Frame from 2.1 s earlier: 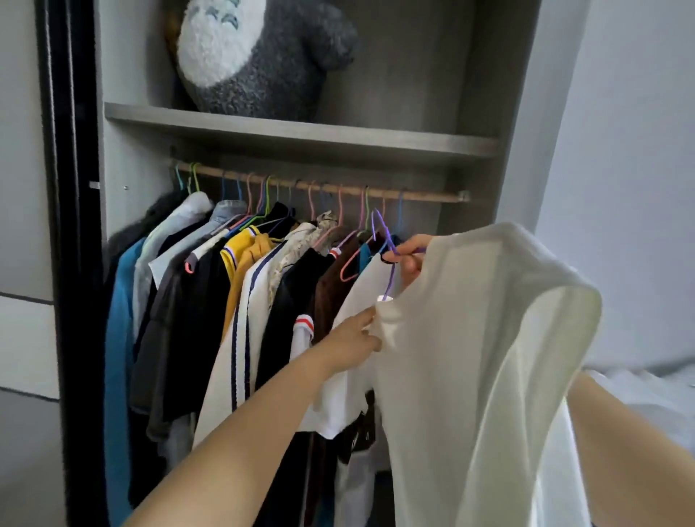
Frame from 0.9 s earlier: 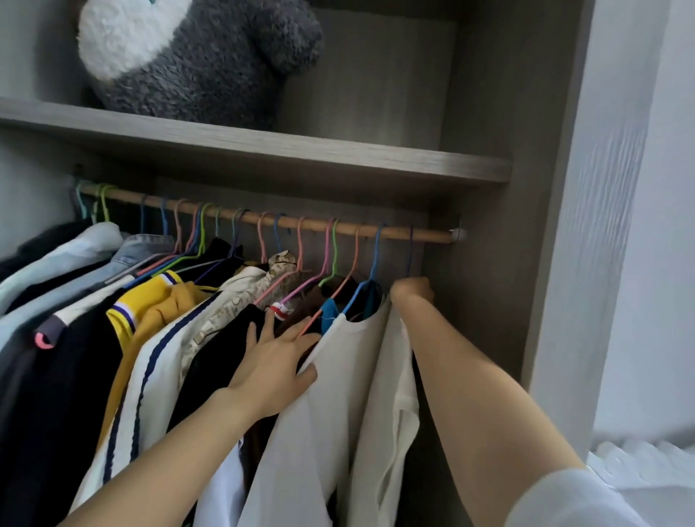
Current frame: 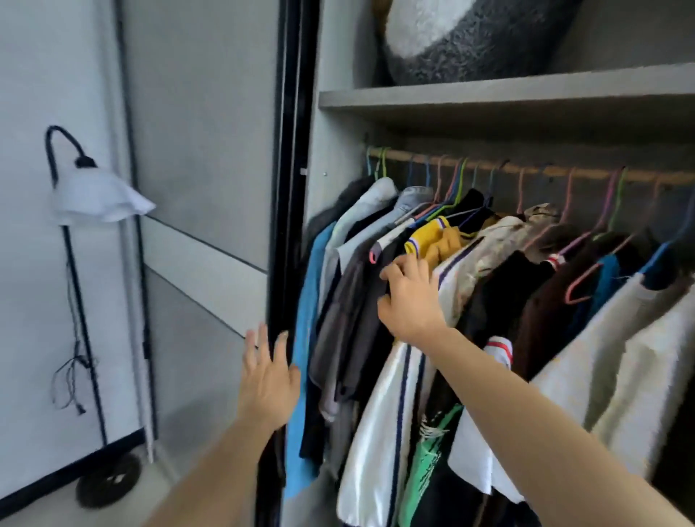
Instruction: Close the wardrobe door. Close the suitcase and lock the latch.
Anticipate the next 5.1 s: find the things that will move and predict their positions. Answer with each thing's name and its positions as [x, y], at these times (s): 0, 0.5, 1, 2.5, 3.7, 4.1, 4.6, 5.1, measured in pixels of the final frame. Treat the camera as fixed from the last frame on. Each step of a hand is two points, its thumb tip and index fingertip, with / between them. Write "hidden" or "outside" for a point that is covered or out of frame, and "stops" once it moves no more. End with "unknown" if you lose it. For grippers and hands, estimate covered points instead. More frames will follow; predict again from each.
grey sliding wardrobe door: [208, 250] [208, 250] [250, 234] [459, 420] outside outside [441, 448] [441, 448]
left hand: [292, 360]/[282, 341] [267, 318]/[240, 303] [278, 303]/[266, 313] [501, 471]/[503, 453] outside outside outside outside
right hand: [384, 295]/[385, 274] [291, 269]/[265, 240] [276, 253]/[260, 239] [565, 372]/[541, 351] outside outside outside outside

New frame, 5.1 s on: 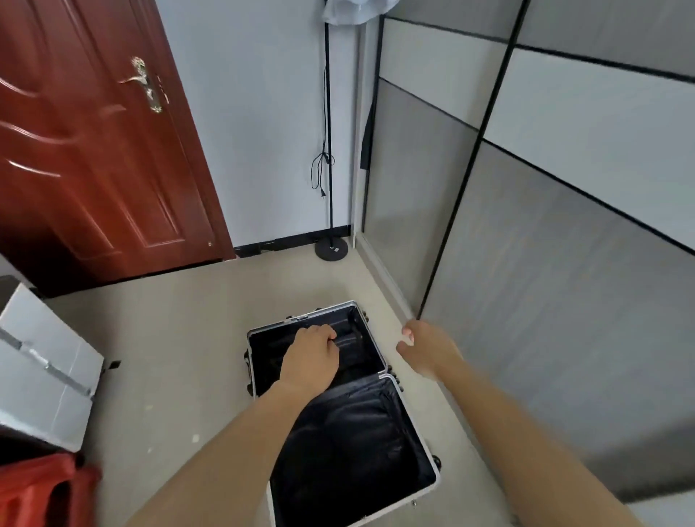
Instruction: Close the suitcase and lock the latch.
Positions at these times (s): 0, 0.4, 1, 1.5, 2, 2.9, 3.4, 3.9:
black hard-shell suitcase: [337, 402] [337, 402] [337, 402] [327, 405] [329, 398] [326, 343] [318, 356] [347, 367]
left hand: [329, 337]/[334, 331] [273, 381]/[279, 367] [284, 464]/[290, 453] [278, 492]/[280, 479] [299, 475]/[298, 464] [255, 360]/[261, 365] [247, 371]/[259, 374] [273, 392]/[283, 397]
right hand: [400, 340]/[403, 330] [321, 377]/[333, 373] [357, 501]/[384, 493] [369, 510]/[395, 500] [389, 439]/[396, 438] [270, 398]/[288, 378] [278, 410]/[283, 389] [341, 438]/[334, 412]

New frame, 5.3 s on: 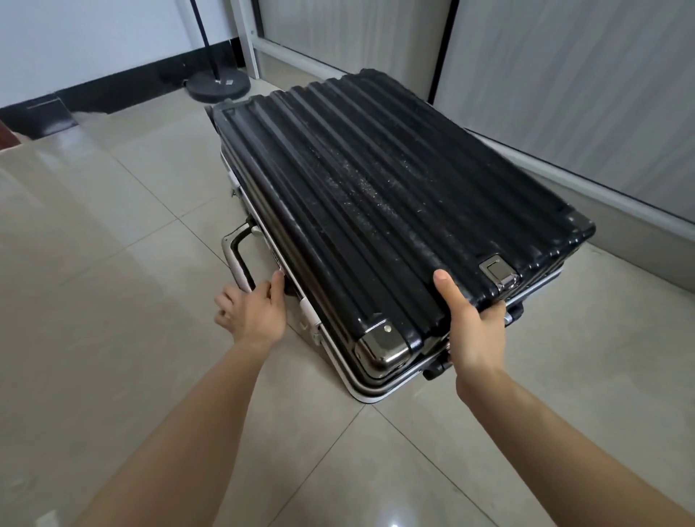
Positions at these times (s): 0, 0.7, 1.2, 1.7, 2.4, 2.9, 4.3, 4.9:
black hard-shell suitcase: [386, 217] [337, 238] [377, 225] [394, 222] [398, 221] [382, 216] [381, 224] [378, 216]
left hand: [277, 274]/[278, 292] [362, 343]/[338, 373] [397, 391]/[409, 349] [245, 316]/[202, 274] [267, 308]/[209, 272] [268, 315]/[198, 268] [273, 318]/[200, 270] [447, 311]/[468, 249]
right hand: [440, 271]/[475, 281] [507, 342]/[517, 325] [545, 311]/[579, 290] [494, 337]/[565, 307] [504, 335]/[575, 302] [488, 340]/[574, 297] [500, 326]/[575, 294] [499, 319]/[563, 290]

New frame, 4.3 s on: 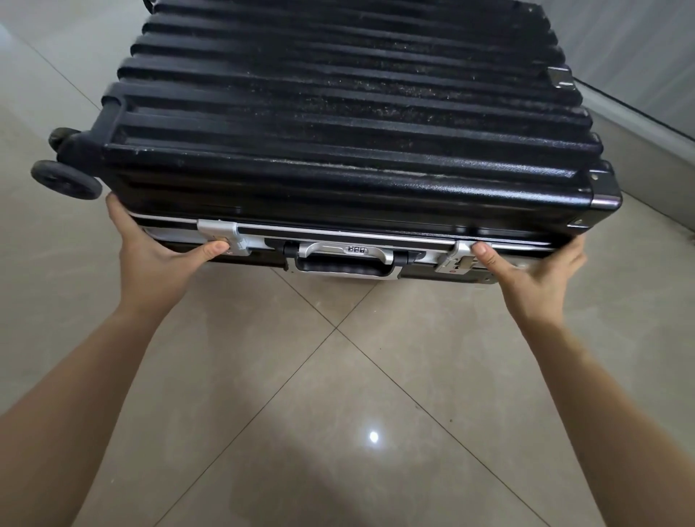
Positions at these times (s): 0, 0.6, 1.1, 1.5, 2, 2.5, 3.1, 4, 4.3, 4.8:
black hard-shell suitcase: [347, 125] [342, 111] [358, 151] [356, 146] [347, 133] [346, 119] [359, 132] [352, 133] [339, 137] [344, 144]
left hand: [225, 240]/[130, 180] [417, 230]/[446, 151] [441, 240]/[472, 152] [446, 237]/[470, 153] [449, 236]/[478, 166] [462, 244]/[493, 169] [437, 241]/[454, 186] [441, 233]/[453, 182] [433, 233]/[455, 181] [433, 233]/[452, 182]
right hand: [476, 249]/[562, 216] [476, 240]/[550, 211] [460, 267]/[572, 233] [459, 262]/[566, 239] [451, 269]/[573, 235] [528, 269]/[536, 238] [531, 264]/[506, 249] [523, 261]/[547, 244] [414, 279]/[535, 250] [411, 275]/[529, 246]

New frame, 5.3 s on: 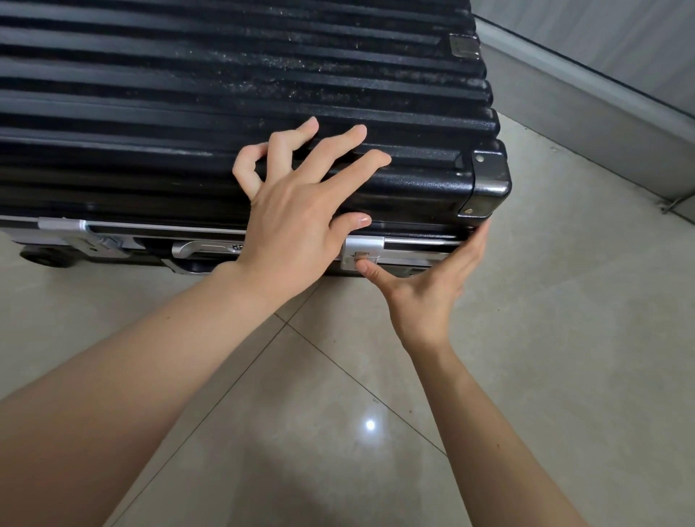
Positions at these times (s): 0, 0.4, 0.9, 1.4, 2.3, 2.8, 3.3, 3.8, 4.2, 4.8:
black hard-shell suitcase: [244, 114] [249, 117] [233, 104] [228, 108] [227, 121] [220, 121] [224, 131] [234, 134] [225, 118] [231, 125]
left hand: [359, 209]/[375, 150] [356, 202]/[367, 143] [311, 275]/[299, 274] [288, 242]/[285, 251] [330, 243]/[336, 238] [325, 241]/[320, 228] [332, 236]/[321, 226] [340, 240]/[325, 224] [342, 243]/[322, 227] [342, 246]/[324, 232]
right hand: [358, 257]/[481, 219] [350, 247]/[472, 215] [367, 255]/[467, 204] [360, 248]/[465, 200] [345, 242]/[458, 204] [345, 247]/[461, 200] [342, 240]/[458, 194] [480, 153]/[451, 171] [460, 128]/[417, 149] [462, 140]/[424, 171]

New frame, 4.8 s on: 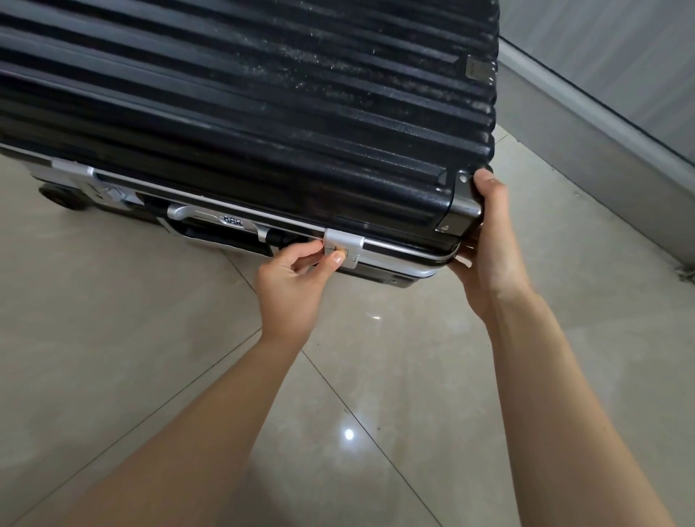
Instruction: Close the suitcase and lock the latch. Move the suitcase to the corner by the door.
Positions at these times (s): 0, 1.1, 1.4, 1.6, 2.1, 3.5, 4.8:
black hard-shell suitcase: [250, 120] [218, 104] [193, 114] [195, 135] [186, 144] hidden hidden
left hand: [339, 253]/[324, 236] [209, 240]/[235, 240] [95, 183]/[146, 206] [177, 177]/[159, 208] [182, 208]/[129, 225] unknown
right hand: [472, 172]/[430, 195] [441, 215]/[387, 237] [410, 237]/[384, 259] [409, 225]/[381, 236] [423, 271]/[427, 273] unknown

